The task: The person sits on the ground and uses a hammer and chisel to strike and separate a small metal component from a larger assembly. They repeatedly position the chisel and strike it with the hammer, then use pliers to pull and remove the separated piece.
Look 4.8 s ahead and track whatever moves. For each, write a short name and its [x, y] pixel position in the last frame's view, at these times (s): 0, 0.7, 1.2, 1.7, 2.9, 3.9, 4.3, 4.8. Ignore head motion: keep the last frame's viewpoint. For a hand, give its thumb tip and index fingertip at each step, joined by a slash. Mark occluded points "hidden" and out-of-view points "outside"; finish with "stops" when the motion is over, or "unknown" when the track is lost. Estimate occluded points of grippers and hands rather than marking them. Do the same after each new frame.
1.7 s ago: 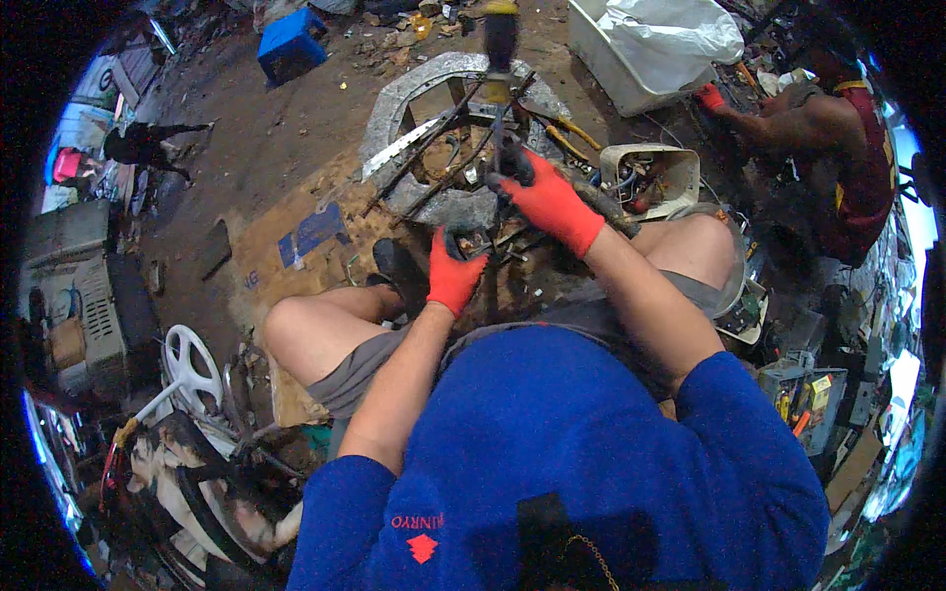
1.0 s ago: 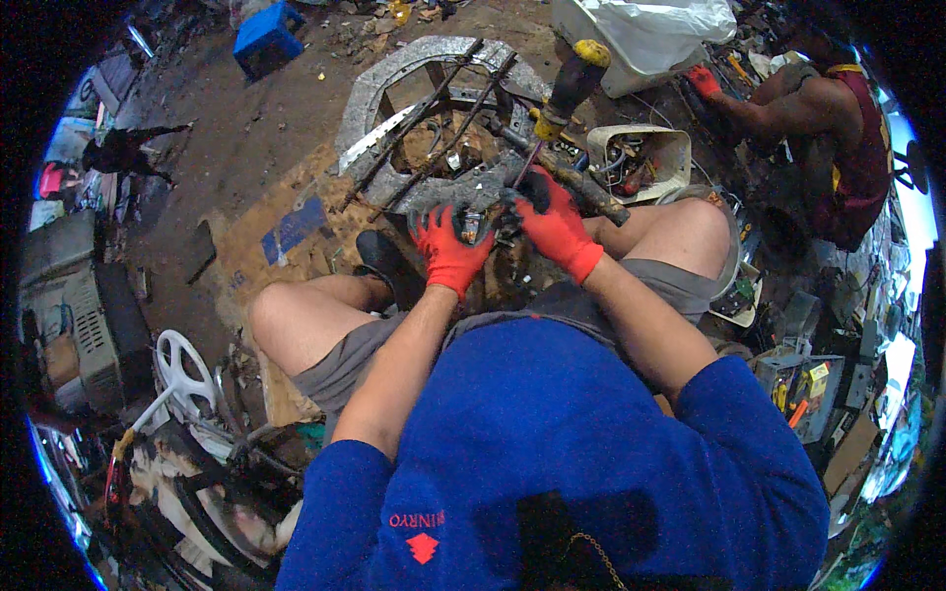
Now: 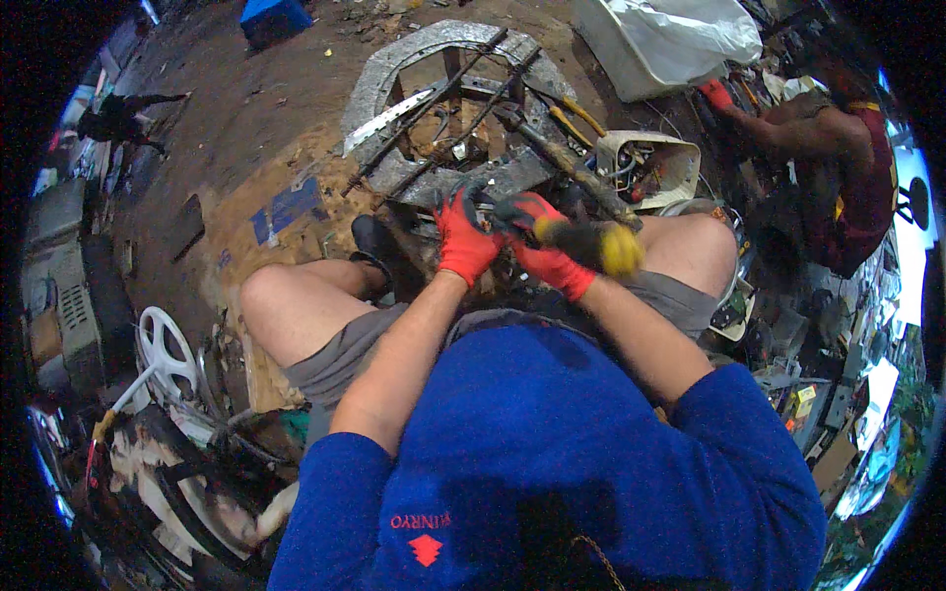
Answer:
large screwdriver with black and yellow handle: [550, 230] [579, 311] [631, 232] [594, 249] [584, 213] [517, 147] [506, 135] [504, 145]
left hand: [509, 226]/[464, 185] [511, 230]/[469, 190] [510, 232]/[472, 190] [510, 234]/[476, 193] [513, 233]/[480, 193] [498, 221]/[477, 194] stops
right hand: [505, 240]/[505, 207] [521, 266]/[515, 243] [535, 211]/[538, 193] [522, 238]/[517, 214] [519, 218]/[512, 199] [492, 195]/[489, 173] [495, 200]/[490, 172] [550, 180]/[554, 140]

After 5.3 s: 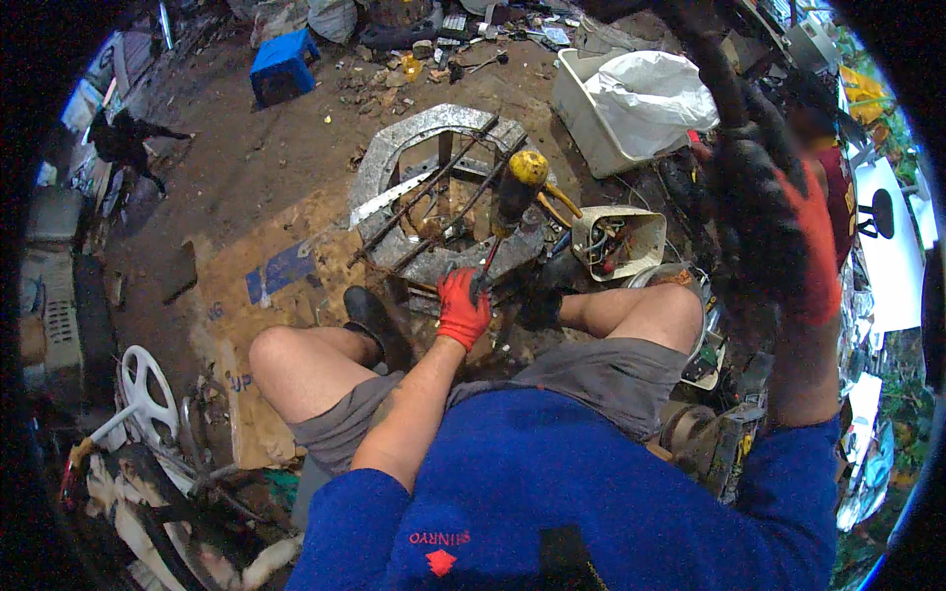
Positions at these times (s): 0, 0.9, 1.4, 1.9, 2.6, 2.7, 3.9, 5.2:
large screwdriver with black and yellow handle: [503, 226] [502, 224] [502, 228] [524, 266] [370, 208] [371, 207] [468, 210] [454, 209]
claw hammer: [727, 96] [685, 133] [700, 124] [611, 213] [634, 257] [635, 260] [625, 264] [576, 204]
left hand: [484, 291]/[474, 269] [489, 290]/[479, 266] [486, 292]/[478, 269] [489, 301]/[482, 276] [442, 282]/[429, 264] [443, 282]/[429, 264] [479, 293]/[472, 271] [461, 288]/[451, 266]
right hand: [740, 141]/[719, 105] [719, 172]/[702, 142] [711, 150]/[713, 112] [644, 229]/[632, 219] [632, 272]/[620, 252] [632, 276]/[620, 257] [658, 271]/[659, 233] [610, 194]/[603, 163]

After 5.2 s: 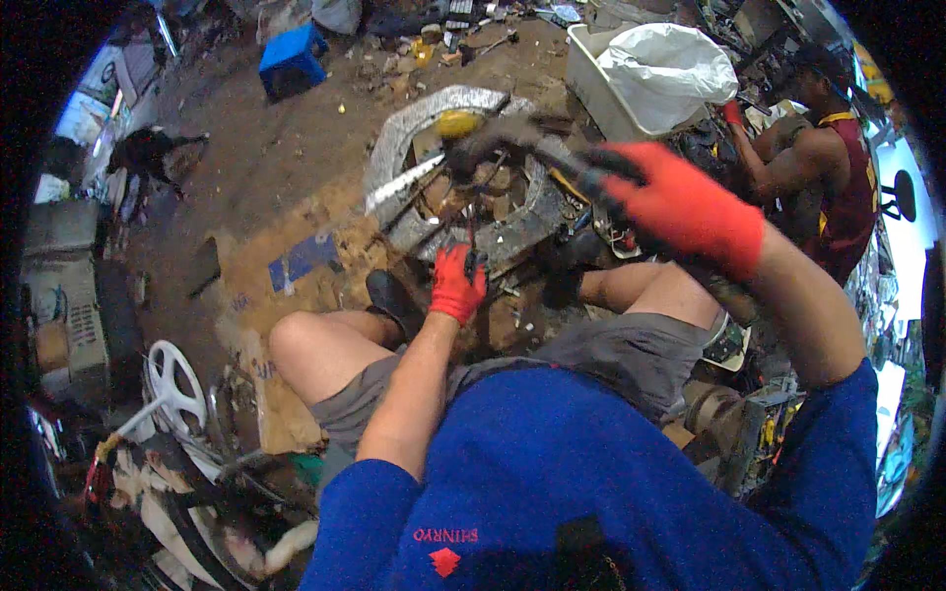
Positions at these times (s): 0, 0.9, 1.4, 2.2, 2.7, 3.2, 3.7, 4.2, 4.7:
large screwdriver with black and yellow handle: [467, 186] [478, 188] [483, 195] [486, 195] [491, 199] [497, 203] [492, 200] [495, 202] [476, 192]
claw hammer: [579, 173] [591, 96] [724, 54] hidden hidden [729, 127] [578, 167] [620, 117] [654, 69]
right hand: [614, 162]/[608, 131] [624, 107]/[614, 79] [677, 80]/[656, 49] [643, 71]/[637, 36] [643, 117]/[629, 109] [670, 152]/[669, 108] [637, 180]/[641, 134] [641, 167]/[644, 127] [649, 126]/[649, 110]

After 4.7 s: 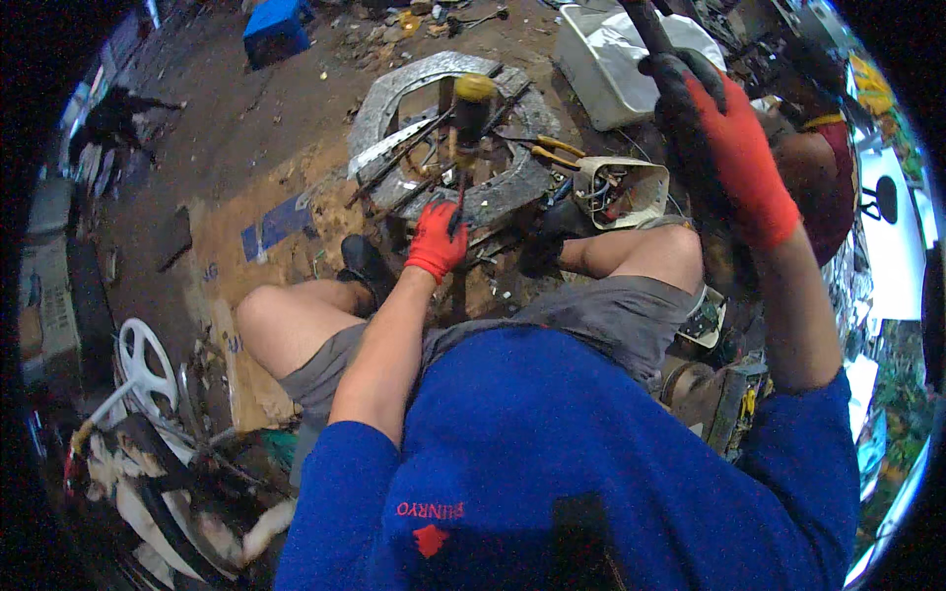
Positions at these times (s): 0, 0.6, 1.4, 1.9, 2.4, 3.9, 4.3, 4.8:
large screwdriver with black and yellow handle: [464, 157] [290, 94] [309, 82] [318, 125] [293, 156] [359, 194] [431, 222] [351, 193]
claw hammer: [658, 44] [524, 201] [526, 213] stops
small metal component with copper coil: hidden [415, 225] [470, 218] [475, 219] [464, 227] [514, 237] [510, 241] [502, 238]
left hand: [465, 224]/[457, 205] [409, 195]/[414, 204] [449, 177]/[470, 184] [400, 160]/[437, 162] [340, 165]/[380, 205] [228, 186]/[261, 148] [183, 218]/[224, 267] [195, 157]/[222, 203]
right hand: [652, 92]/[649, 81] [517, 205]/[526, 179] [493, 228]/[474, 203] [497, 222]/[471, 206] [494, 231]/[465, 207] [499, 256]/[486, 221] [502, 255]/[486, 226] [500, 235]/[491, 222]

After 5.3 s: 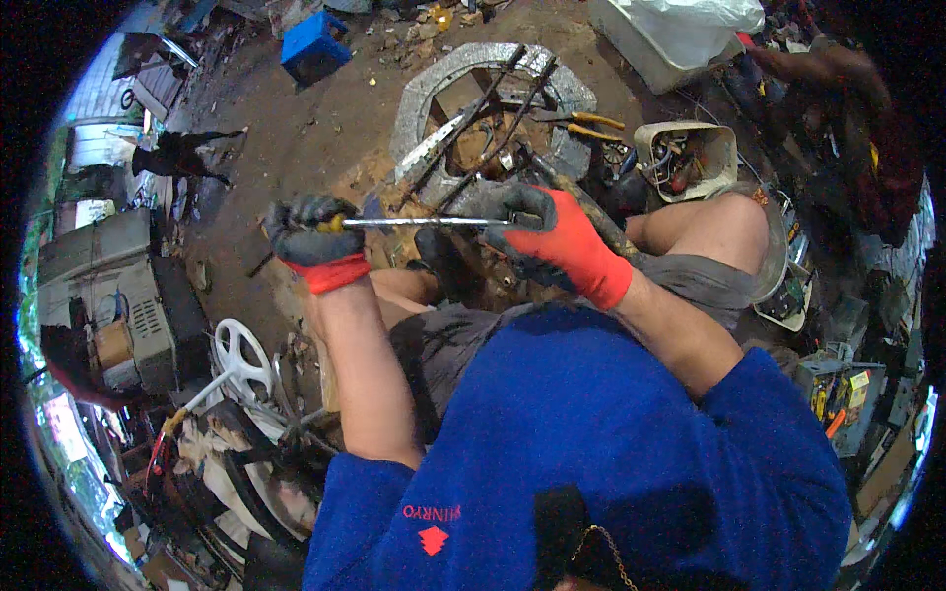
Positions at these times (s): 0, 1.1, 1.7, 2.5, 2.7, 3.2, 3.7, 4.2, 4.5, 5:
large screwdriver with black and yellow handle: [337, 223] [302, 190] [347, 107] [413, 129] [445, 141] [467, 162] stops
small metal component with copper coil: [523, 225] [558, 237] [568, 237] [550, 232] [557, 227] [558, 216] [500, 225] [497, 231] [496, 237] [493, 245]
left hand: [268, 203]/[286, 224] [229, 186]/[252, 186] [300, 105]/[303, 115] [389, 117]/[385, 124] [411, 122]/[398, 124] [485, 195]/[465, 170] [522, 251]/[496, 200] [499, 261]/[472, 222] [488, 258]/[485, 231] [485, 253]/[490, 236]
right hand: [496, 236]/[492, 220] [564, 218]/[554, 213] [567, 223]/[563, 216] [568, 202]/[543, 210] [569, 200]/[544, 206] [578, 198]/[550, 190] [527, 245]/[517, 213] [520, 243]/[510, 212] [510, 264]/[507, 223] [516, 265]/[510, 236]

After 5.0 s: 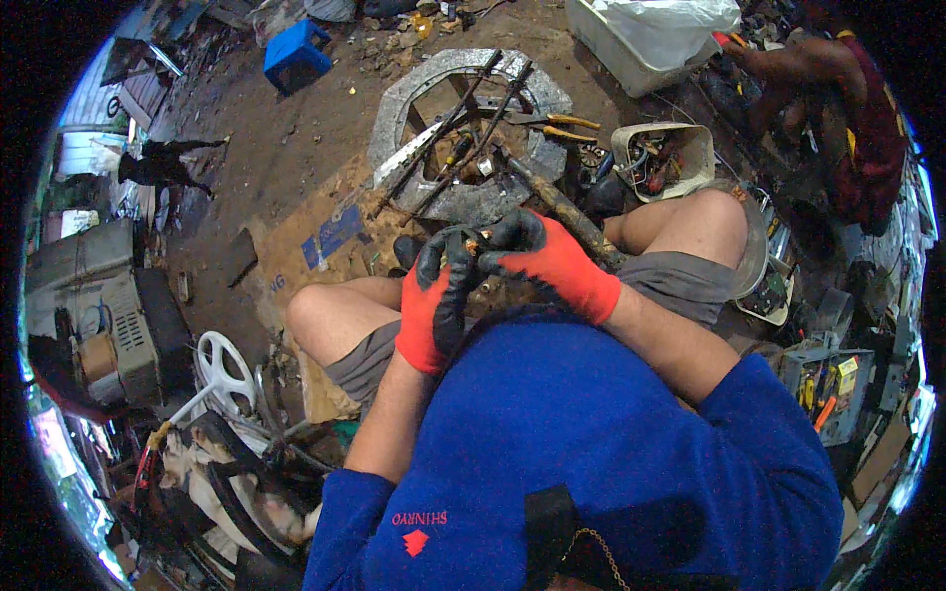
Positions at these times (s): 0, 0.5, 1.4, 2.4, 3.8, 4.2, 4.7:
small metal component with copper coil: [470, 245] [467, 247] [469, 248] [420, 249] [478, 202] [480, 208] [502, 187]
left hand: [462, 253]/[467, 236] [467, 257]/[458, 230] [474, 247]/[458, 224] [400, 225]/[427, 223] [439, 209]/[473, 190] [459, 207]/[489, 194] [475, 194]/[482, 166]
right hand: [493, 265]/[487, 237] [499, 258]/[498, 237] [498, 249]/[488, 234] [525, 255]/[515, 240] [746, 150]/[749, 147] [708, 149]/[710, 156] [666, 139]/[652, 108]

